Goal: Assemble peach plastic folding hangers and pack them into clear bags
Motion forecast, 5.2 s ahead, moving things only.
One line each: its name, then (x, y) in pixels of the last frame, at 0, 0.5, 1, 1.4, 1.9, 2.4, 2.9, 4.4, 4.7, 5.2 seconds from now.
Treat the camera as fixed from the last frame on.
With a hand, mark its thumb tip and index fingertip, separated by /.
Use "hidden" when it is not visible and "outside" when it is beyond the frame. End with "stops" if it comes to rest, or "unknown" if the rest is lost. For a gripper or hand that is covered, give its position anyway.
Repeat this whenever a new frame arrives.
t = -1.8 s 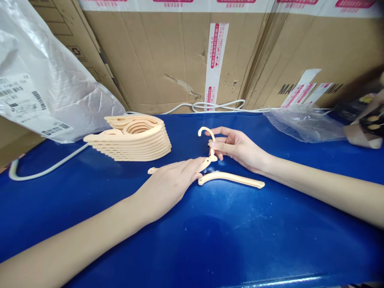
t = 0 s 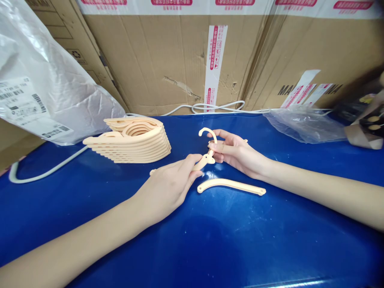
right hand: (209, 146)/(210, 137) (211, 144)/(209, 136) (207, 147)/(205, 140) (207, 149)/(207, 140) (207, 147)/(202, 138) (207, 146)/(201, 136) (207, 147)/(205, 139) (210, 145)/(209, 134) stops

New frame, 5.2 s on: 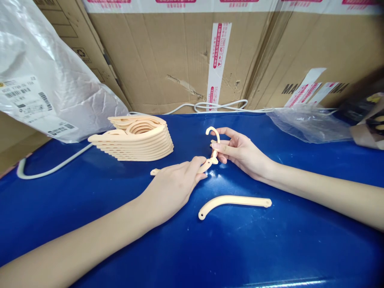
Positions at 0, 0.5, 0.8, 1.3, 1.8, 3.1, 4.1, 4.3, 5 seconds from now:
peach hanger hook: (217, 136) (217, 137) (217, 138) (219, 136) (219, 137) (218, 140) (212, 139) (219, 148) (219, 151)
peach curved hanger arm: (182, 170) (180, 170) (180, 170) (179, 172) (179, 172) (185, 179) (191, 187) (193, 194) (187, 204)
peach curved hanger arm: (234, 200) (234, 200) (234, 200) (234, 200) (234, 200) (234, 200) (234, 169) (236, 177) (241, 179)
left hand: (205, 172)/(205, 168) (207, 174)/(205, 168) (208, 174)/(205, 167) (206, 173)/(204, 166) (205, 174)/(201, 170) (208, 171)/(205, 176) (216, 163)/(219, 171) (218, 164)/(226, 169) (222, 172)/(224, 172)
right hand: (212, 146)/(212, 136) (212, 148)/(211, 137) (211, 148)/(211, 137) (210, 146)/(213, 136) (210, 146)/(214, 137) (209, 157)/(215, 140) (236, 172)/(227, 171) (232, 182)/(228, 180) (233, 185)/(235, 180)

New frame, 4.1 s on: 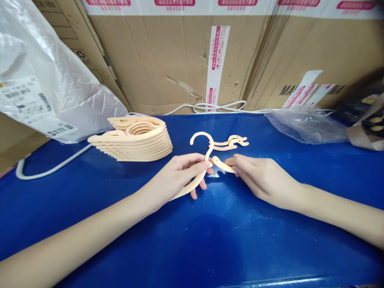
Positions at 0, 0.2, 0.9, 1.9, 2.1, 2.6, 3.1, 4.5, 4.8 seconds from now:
peach hanger hook: (210, 140) (216, 148) (216, 152) (218, 153) (221, 154) (219, 156) (217, 157) (233, 154) (233, 156)
peach curved hanger arm: (190, 187) (191, 194) (186, 203) (189, 198) (192, 197) (191, 200) (191, 201) (237, 170) (236, 169)
peach curved hanger arm: (232, 170) (234, 178) (238, 179) (236, 187) (237, 187) (240, 181) (227, 156) (236, 147) (235, 151)
small peach hanger extension: (229, 147) (229, 147) (229, 147) (229, 147) (229, 147) (229, 147) (229, 147) (175, 182) (181, 181)
small peach hanger extension: (228, 142) (228, 142) (228, 142) (228, 142) (228, 142) (228, 142) (228, 142) (171, 173) (168, 173)
left hand: (214, 163)/(217, 171) (215, 164)/(223, 169) (219, 173)/(222, 172) (216, 175)/(221, 174) (216, 178)/(223, 176) (221, 187)/(222, 186) (233, 195)/(228, 205) (179, 196)/(173, 188) (178, 174)/(187, 165)
right hand: (234, 172)/(225, 171) (230, 182)/(226, 180) (230, 185)/(233, 181) (231, 190)/(229, 188) (231, 190)/(232, 191) (228, 190)/(230, 179) (233, 187)/(226, 177) (251, 153)/(245, 157) (245, 158)/(241, 157)

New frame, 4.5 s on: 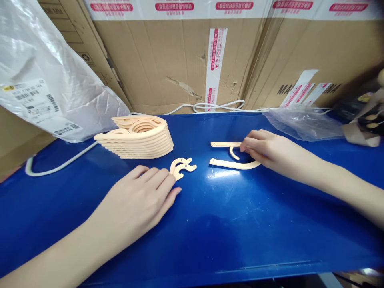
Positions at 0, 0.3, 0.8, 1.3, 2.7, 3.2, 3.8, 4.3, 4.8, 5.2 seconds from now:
peach hanger hook: (232, 151) (231, 153) (232, 145) (236, 151) (235, 149) (234, 149) (232, 151) (230, 156) stops
peach curved hanger arm: (235, 166) (234, 165) (233, 166) (234, 174) (233, 173) (233, 175) (232, 178) (233, 179) (233, 181) (232, 183)
peach curved hanger arm: (234, 144) (233, 147) (234, 136) (242, 140) (241, 140) (240, 140) (239, 142) (238, 148) stops
small peach hanger extension: (176, 175) (182, 174) (192, 171) (202, 168) (192, 168) (197, 172) (201, 180) (200, 182) (200, 184) (199, 186)
left hand: (180, 188)/(175, 182) (179, 169)/(188, 161) (197, 166)/(199, 173) (205, 167)/(201, 171) (201, 169)/(194, 178) (208, 174)/(202, 179) (212, 183)/(197, 185) (209, 178)/(193, 183) (209, 180)/(193, 187) (207, 181)/(190, 190)
right hand: (248, 150)/(243, 153) (242, 154)/(238, 153) (234, 171)/(233, 170) (234, 179)/(231, 175) (230, 178)/(223, 170) (231, 180)/(223, 171) (229, 184)/(221, 174) (231, 185)/(220, 177) (229, 186)/(218, 177) (228, 188)/(217, 178)

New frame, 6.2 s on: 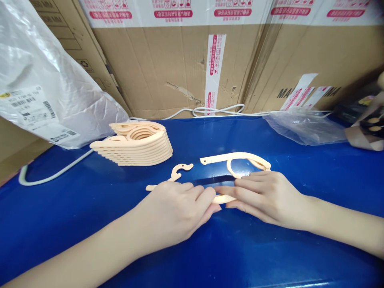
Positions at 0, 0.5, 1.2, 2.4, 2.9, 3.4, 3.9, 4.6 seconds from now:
peach hanger hook: (229, 166) (224, 163) (225, 155) (225, 156) (224, 157) (225, 155) (230, 173) (238, 205)
peach curved hanger arm: (234, 198) (236, 194) (230, 212) (229, 221) (239, 231) (229, 211) (229, 215) (233, 233)
peach curved hanger arm: (236, 155) (230, 152) (232, 149) (231, 152) (231, 153) (232, 152) (222, 179) (231, 195)
small peach hanger extension: hidden hidden (203, 206) (211, 203) (231, 219) (223, 203) hidden hidden
left hand: (218, 204)/(207, 201) (218, 206)/(200, 208) (213, 199)/(215, 189) (221, 216)/(212, 189) (217, 220)/(224, 233) (217, 228)/(213, 219) (209, 206)/(224, 197) (202, 229)/(230, 227)
right hand: (231, 205)/(219, 190) (243, 165)/(236, 167) (240, 164)/(227, 159) (236, 169)/(225, 160) (234, 170)/(225, 163) (234, 169)/(226, 161) (237, 194)/(228, 190) (191, 168)/(188, 163)

